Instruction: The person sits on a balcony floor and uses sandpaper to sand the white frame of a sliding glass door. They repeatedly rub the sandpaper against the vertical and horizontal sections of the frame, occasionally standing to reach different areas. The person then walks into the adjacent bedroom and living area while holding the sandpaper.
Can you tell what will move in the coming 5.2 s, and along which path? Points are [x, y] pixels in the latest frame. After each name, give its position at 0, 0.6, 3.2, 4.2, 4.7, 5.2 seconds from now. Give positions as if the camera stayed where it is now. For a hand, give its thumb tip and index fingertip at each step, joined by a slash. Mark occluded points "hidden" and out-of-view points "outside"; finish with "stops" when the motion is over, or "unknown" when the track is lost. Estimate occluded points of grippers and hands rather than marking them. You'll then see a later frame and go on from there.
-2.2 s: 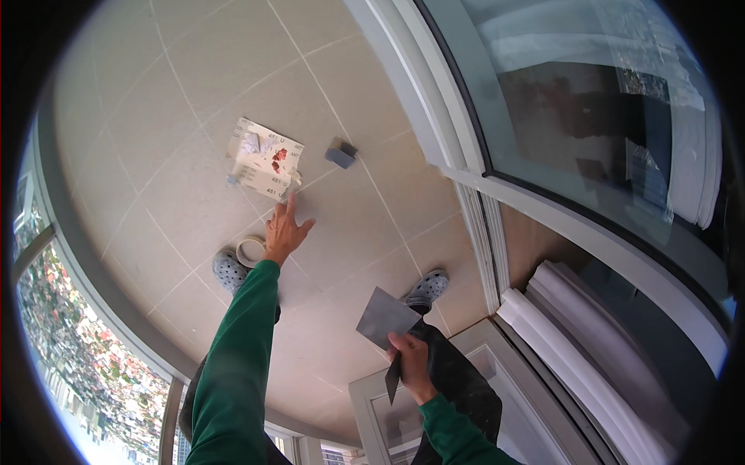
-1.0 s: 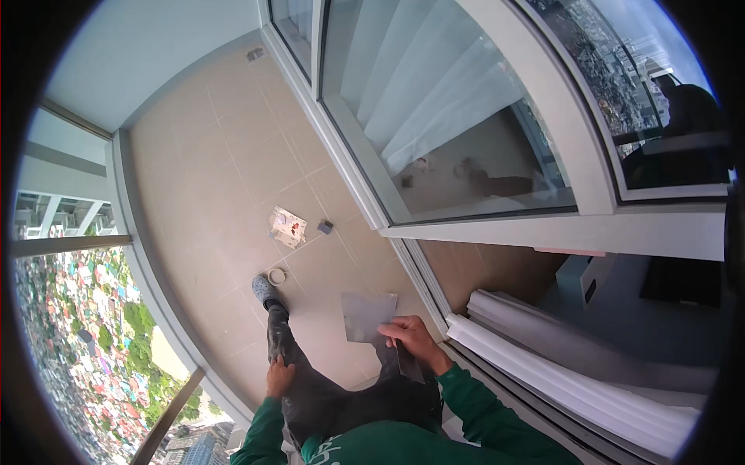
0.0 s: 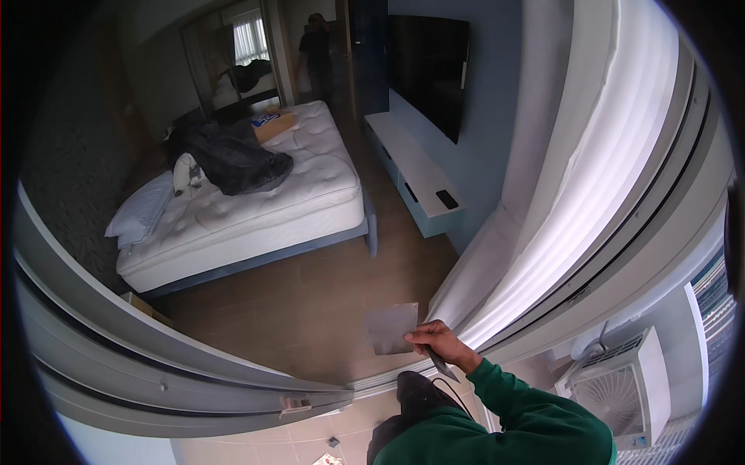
larger gray sandpaper sheet: [391, 328] [357, 182] [358, 323] outside outside outside
smaller dark sandpaper sheet: [441, 365] [384, 212] [313, 221] [350, 315] [363, 360] [375, 371]
left hand: [346, 421]/[344, 420] [325, 299]/[321, 302] [360, 344]/[355, 336] outside outside outside
right hand: [406, 336]/[412, 348] [364, 189]/[368, 200] [294, 222]/[304, 229] [325, 321]/[335, 326] [335, 365]/[346, 369] [348, 363]/[361, 371]

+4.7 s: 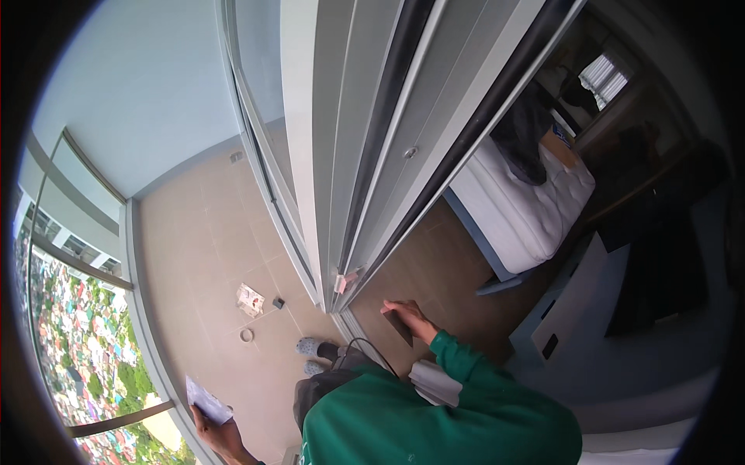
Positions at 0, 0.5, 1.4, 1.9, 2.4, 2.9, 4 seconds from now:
larger gray sandpaper sheet: [207, 402] [204, 395] [374, 343] [532, 250] [566, 245] [582, 239] [607, 219]
smaller dark sandpaper sheet: [399, 327] [389, 341] [446, 310] [551, 267] [578, 265] [585, 315] [614, 264]
left hand: [194, 408]/[197, 396] [190, 397]/[194, 382] [360, 338]/[367, 325] [535, 242]/[528, 239] [566, 242]/[565, 239] [583, 232]/[581, 235] [608, 214]/[606, 217]
right hand: [387, 302]/[383, 312] [392, 313]/[384, 327] [456, 292]/[448, 287] [558, 270]/[554, 260] [574, 266]/[578, 256] [582, 316]/[582, 315] [615, 266]/[616, 265]

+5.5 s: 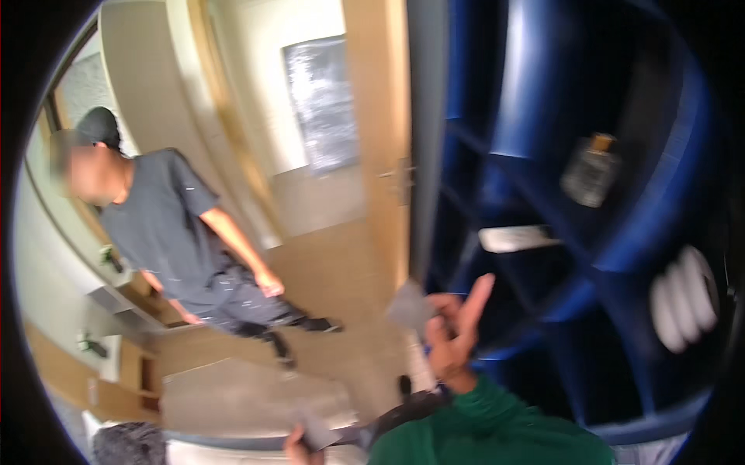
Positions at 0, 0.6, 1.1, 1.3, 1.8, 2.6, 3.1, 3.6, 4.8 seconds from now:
larger gray sandpaper sheet: [315, 430] [300, 313] [271, 197] [278, 177] [287, 144] [305, 110] [345, 90] [386, 80] [446, 70]
smaller dark sandpaper sheet: [411, 308] [339, 205] [318, 135] [324, 151] [322, 138] [335, 107] [366, 96] [400, 93] [470, 84]
left hand: [298, 426]/[303, 416] [291, 313]/[293, 311] [266, 193]/[268, 193] [272, 172]/[275, 177] [283, 141]/[286, 144] [303, 109]/[306, 112] [344, 88]/[347, 90] [386, 78]/[389, 80] [445, 68]/[446, 70]
right hand: [427, 325]/[476, 281] [345, 205]/[353, 183] [326, 138]/[327, 132] [324, 148]/[325, 145] [322, 136]/[324, 136] [338, 105]/[344, 102] [369, 95]/[377, 92] [402, 93]/[413, 92] [471, 85]/[478, 81]

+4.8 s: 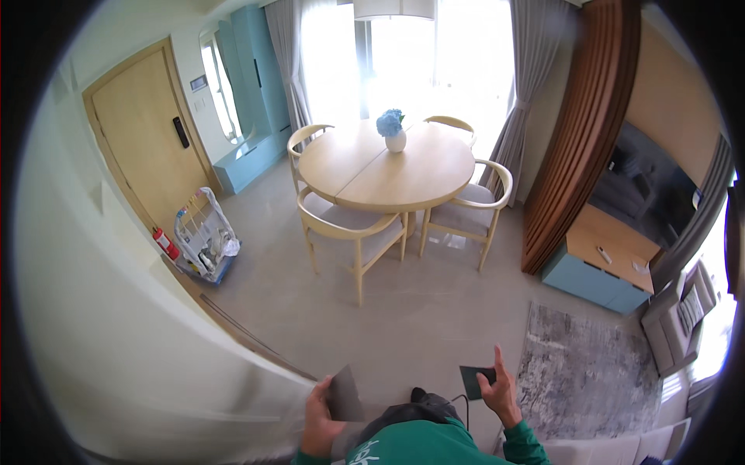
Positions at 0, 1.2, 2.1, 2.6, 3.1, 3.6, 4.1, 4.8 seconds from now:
larger gray sandpaper sheet: [345, 395] [264, 298] [213, 256] [210, 255] [216, 240] [193, 196] [180, 195] [193, 163]
smaller dark sandpaper sheet: [476, 381] [313, 249] hidden hidden [258, 220] [208, 195] [228, 171] [203, 154]
left hand: [334, 390]/[341, 381] [241, 298]/[249, 297] [211, 250]/[215, 262] [209, 250]/[211, 260] [205, 242]/[210, 241] [187, 196]/[192, 195] [174, 195]/[176, 196] [191, 162]/[189, 168]
right hand: [479, 378]/[497, 344] [319, 246]/[310, 228] [318, 250]/[311, 239] [317, 250]/[313, 240] [262, 221]/[249, 210] [214, 194]/[205, 188] [226, 167]/[227, 169] [195, 158]/[193, 163]

